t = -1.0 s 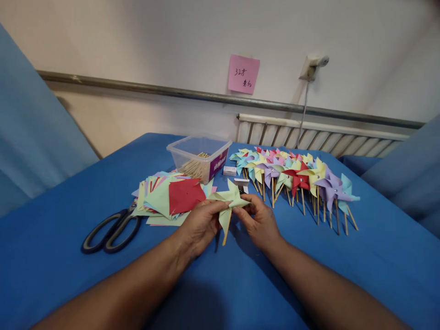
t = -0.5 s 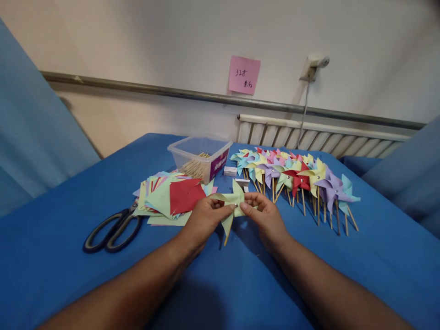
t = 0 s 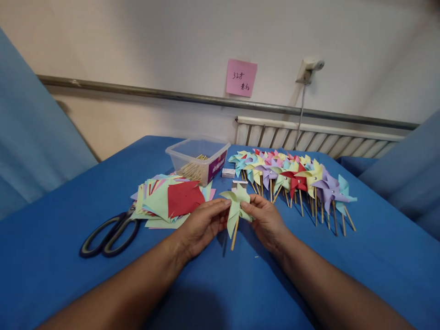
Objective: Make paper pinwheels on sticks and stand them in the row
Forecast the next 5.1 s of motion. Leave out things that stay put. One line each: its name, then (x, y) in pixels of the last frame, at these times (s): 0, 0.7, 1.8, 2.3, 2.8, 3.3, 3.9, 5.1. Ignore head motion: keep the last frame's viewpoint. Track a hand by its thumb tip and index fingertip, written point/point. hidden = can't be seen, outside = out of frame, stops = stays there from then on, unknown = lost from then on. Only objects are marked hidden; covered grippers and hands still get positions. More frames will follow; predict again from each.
light green paper pinwheel on a stick: (237, 204) (237, 204) (243, 199) (229, 186) (233, 187) (226, 196) stops
left hand: (232, 202)/(235, 206) (234, 203)/(236, 206) (243, 217)/(240, 215) (234, 203)/(229, 198) (235, 205)/(230, 202) (226, 195)/(228, 195) (226, 193)/(223, 193) (230, 197)/(230, 192)
right hand: (241, 204)/(243, 202) (242, 204)/(243, 202) (256, 192)/(251, 195) (233, 209)/(235, 210) (224, 217)/(233, 217) (218, 229)/(227, 227) (217, 227)/(225, 226) (215, 224)/(223, 227)

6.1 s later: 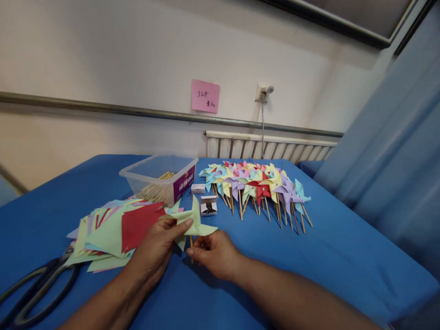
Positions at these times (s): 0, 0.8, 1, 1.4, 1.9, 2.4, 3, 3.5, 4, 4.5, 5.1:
light green paper pinwheel on a stick: (192, 223) (242, 198) (242, 197) (242, 199) stops
red paper square with diagonal cuts: (140, 225) (140, 225) (140, 225) (140, 225) (140, 225) (150, 224) (155, 223) (156, 224) (159, 219) (205, 232) (201, 231)
left hand: (196, 220)/(198, 218) (203, 228)/(203, 225) (204, 230)/(204, 227) (205, 232)/(205, 231) (211, 246)/(210, 242) (161, 238)/(167, 219) (154, 240)/(166, 227) (152, 240)/(165, 226) (161, 222)/(165, 219) (201, 249)/(209, 252) (182, 213)/(192, 213)
right hand: (185, 255)/(193, 256) (238, 213)/(242, 222) (237, 213)/(242, 221) (240, 215)/(248, 224) (225, 255)/(237, 260) (181, 263)/(182, 265) (189, 259)/(196, 258) (190, 259)/(196, 259) (189, 260)/(196, 260) (213, 222)/(205, 218) (213, 223)/(209, 218)

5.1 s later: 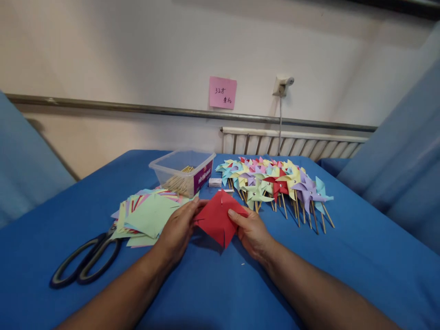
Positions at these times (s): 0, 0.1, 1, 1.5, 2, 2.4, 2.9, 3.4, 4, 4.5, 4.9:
red paper square with diagonal cuts: (221, 217) (221, 218) (221, 221) (220, 218) (226, 220) (217, 219) (216, 223) (217, 224) (208, 212) stops
left hand: (202, 201)/(211, 202) (209, 206)/(215, 210) (215, 212)/(215, 226) (205, 204)/(212, 210) (205, 203)/(214, 215) (206, 203)/(219, 208) (211, 207)/(219, 213) (217, 214)/(223, 216) (212, 213)/(213, 208) (211, 213)/(212, 208) (215, 214)/(215, 210)
right hand: (230, 212)/(226, 208) (228, 213)/(225, 209) (227, 212)/(225, 217) (229, 212)/(225, 208) (225, 215)/(225, 213) (225, 216)/(226, 214) (225, 217)/(226, 213) (224, 219)/(225, 216) (213, 239)/(208, 232) (218, 231)/(217, 232) (223, 225)/(223, 228)

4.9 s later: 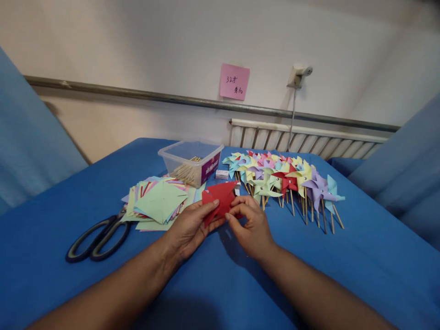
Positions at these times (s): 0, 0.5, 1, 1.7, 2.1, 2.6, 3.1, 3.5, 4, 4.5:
red paper square with diagonal cuts: (219, 200) (223, 200) (224, 201) (227, 229) (227, 225) (229, 216) (226, 215) (218, 207) stops
left hand: (222, 204)/(222, 200) (227, 210)/(227, 204) (228, 210)/(228, 204) (231, 226)/(231, 222) (230, 221)/(227, 213) (228, 212)/(221, 216) (227, 213)/(222, 213) (217, 206)/(219, 202) (220, 208)/(219, 205) (224, 211)/(217, 212)
right hand: (230, 215)/(229, 218) (231, 213)/(231, 218) (229, 215)/(230, 219) (227, 221)/(230, 209) (228, 217)/(230, 211) (232, 209)/(236, 205) (232, 212)/(237, 199) (233, 230)/(216, 220) (225, 226)/(220, 223) (232, 216)/(233, 222)

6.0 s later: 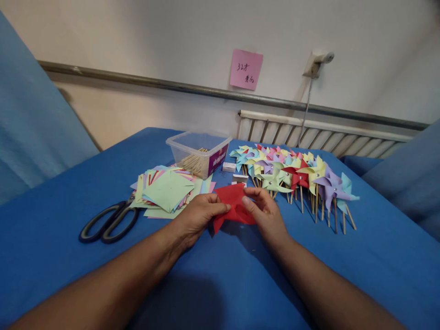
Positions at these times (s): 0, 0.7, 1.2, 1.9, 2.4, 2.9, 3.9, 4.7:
red paper square with diagonal cuts: (232, 206) (236, 217) (239, 204) (230, 202) (228, 201) (231, 202) (231, 207) (232, 236)
left hand: (233, 207)/(227, 209) (234, 217)/(227, 218) (238, 203)/(242, 200) (229, 200)/(231, 193) (228, 199)/(230, 191) (233, 202)/(233, 199) (234, 205)/(234, 202) (229, 235)/(230, 234)
right hand: (244, 199)/(244, 193) (233, 213)/(238, 207) (240, 198)/(245, 195) (242, 207)/(250, 184) (233, 215)/(231, 214) (242, 206)/(242, 213) (240, 207)/(239, 213) (234, 226)/(234, 214)

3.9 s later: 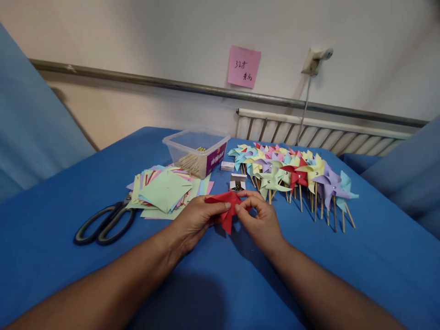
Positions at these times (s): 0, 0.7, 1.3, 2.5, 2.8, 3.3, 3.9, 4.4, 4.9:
red paper square with diagonal cuts: (229, 207) (229, 237) (236, 206) (222, 200) (224, 202) (222, 198) (227, 200) (224, 199) (225, 204)
left hand: (232, 205)/(232, 202) (227, 235)/(228, 235) (236, 206)/(238, 202) (223, 200)/(225, 193) (226, 202)/(227, 196) (221, 196)/(222, 189) (227, 199)/(229, 196) (222, 198)/(225, 191) (228, 204)/(230, 199)
right hand: (238, 207)/(237, 214) (231, 226)/(232, 214) (238, 198)/(246, 195) (233, 215)/(228, 209) (233, 212)/(231, 214) (239, 203)/(242, 192) (236, 202)/(239, 203) (239, 211)/(239, 188) (234, 211)/(233, 216)

